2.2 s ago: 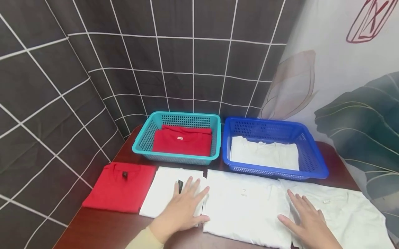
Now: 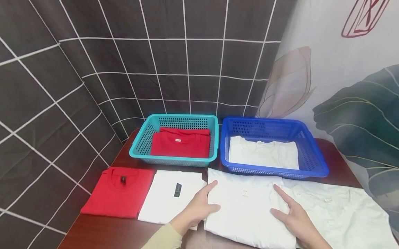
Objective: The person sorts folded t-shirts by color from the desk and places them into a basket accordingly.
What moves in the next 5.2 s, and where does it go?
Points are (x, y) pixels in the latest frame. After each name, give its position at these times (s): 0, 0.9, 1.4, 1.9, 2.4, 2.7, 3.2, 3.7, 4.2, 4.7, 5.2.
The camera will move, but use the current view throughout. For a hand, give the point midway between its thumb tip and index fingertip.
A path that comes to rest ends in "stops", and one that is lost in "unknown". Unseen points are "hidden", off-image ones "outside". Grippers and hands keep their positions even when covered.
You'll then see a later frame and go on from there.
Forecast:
plain white folded t-shirt: (248, 207) (263, 178) (272, 144) (274, 138) (270, 145) (266, 146) stops
white folded t-shirt with blue print: (340, 218) (340, 218) (340, 218) (340, 218) (340, 218) (340, 218) (340, 218) (340, 218) (340, 218) (320, 210) (319, 208)
left hand: (221, 194) (229, 163) (243, 132) (246, 129) (245, 140) (243, 142) (241, 144) (250, 136) (301, 192) (321, 228) (320, 231)
right hand: (275, 197) (299, 168) (307, 137) (299, 128) (290, 136) (288, 139) (289, 147) (291, 142) (345, 164) (344, 192) (331, 197)

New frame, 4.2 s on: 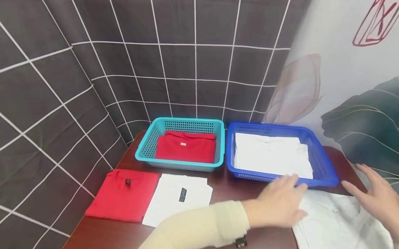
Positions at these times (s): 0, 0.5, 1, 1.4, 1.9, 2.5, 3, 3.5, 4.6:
white folded t-shirt with blue print: (342, 223) (336, 221) (334, 219) (327, 225) (304, 224) (274, 226) (261, 225) stops
left hand: (311, 201) (331, 239) (330, 242) (320, 241) (293, 238) (255, 233) (244, 230) (237, 205) (237, 209)
right hand: (356, 173) (354, 202) (340, 206) (332, 206) (309, 205) (275, 201) (263, 197) (305, 206) (291, 211)

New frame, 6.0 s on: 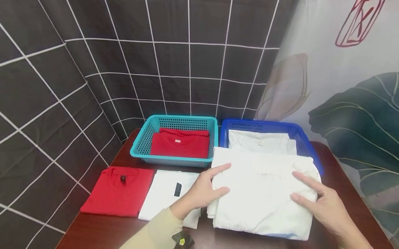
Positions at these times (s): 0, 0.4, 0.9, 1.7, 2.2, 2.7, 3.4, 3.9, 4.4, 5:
white folded t-shirt with blue print: (263, 192) (272, 163) (275, 147) (270, 141) (266, 146) stops
left hand: (233, 176) (241, 148) (249, 133) (249, 132) (247, 137) (250, 134) (201, 164) (169, 197) (173, 199) (176, 199)
right hand: (299, 182) (304, 155) (307, 137) (295, 130) (288, 137) (294, 138) (266, 177) (209, 201) (180, 202) unknown

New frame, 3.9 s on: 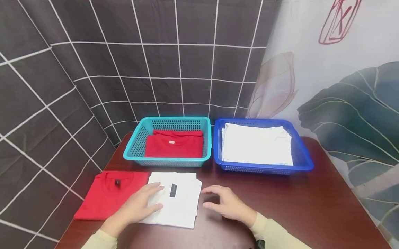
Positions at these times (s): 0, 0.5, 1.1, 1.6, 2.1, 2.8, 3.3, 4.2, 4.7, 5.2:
white folded t-shirt with black tag: (170, 199) (170, 198) (171, 196) (183, 199) (198, 204) (214, 203) (215, 202) (218, 202) stops
left hand: (165, 198) (169, 199) (171, 200) (187, 202) (205, 207) (222, 207) (219, 205) (203, 192) (208, 195) (208, 198)
right hand: (204, 199) (176, 203) unknown

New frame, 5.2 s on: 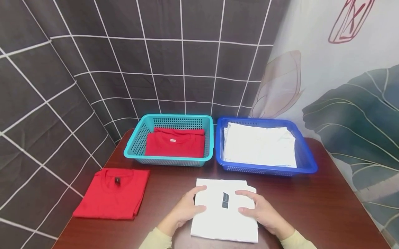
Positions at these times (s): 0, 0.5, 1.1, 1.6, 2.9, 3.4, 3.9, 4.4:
white folded t-shirt with black tag: (225, 209) (224, 206) (227, 202) (239, 181) (260, 137) (257, 141) (256, 145) (256, 146)
left hand: (209, 199) (207, 195) (209, 190) (220, 170) (246, 125) (245, 130) (243, 130) (240, 127)
right hand: (240, 203) (240, 202) (246, 199) (258, 178) (277, 129) (270, 131) (270, 135) (274, 136)

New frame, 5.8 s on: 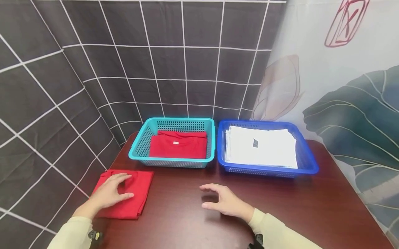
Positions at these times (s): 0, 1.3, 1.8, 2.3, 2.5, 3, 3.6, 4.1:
red folded t-shirt with black tag: (118, 194) (139, 197) (161, 198) (177, 199) (183, 199) stops
left hand: (134, 187) (152, 192) (175, 195) (190, 194) (195, 194) (196, 194) (176, 194) (168, 191)
right hand: (204, 198) (189, 195) (192, 193) (195, 191) (198, 191) unknown

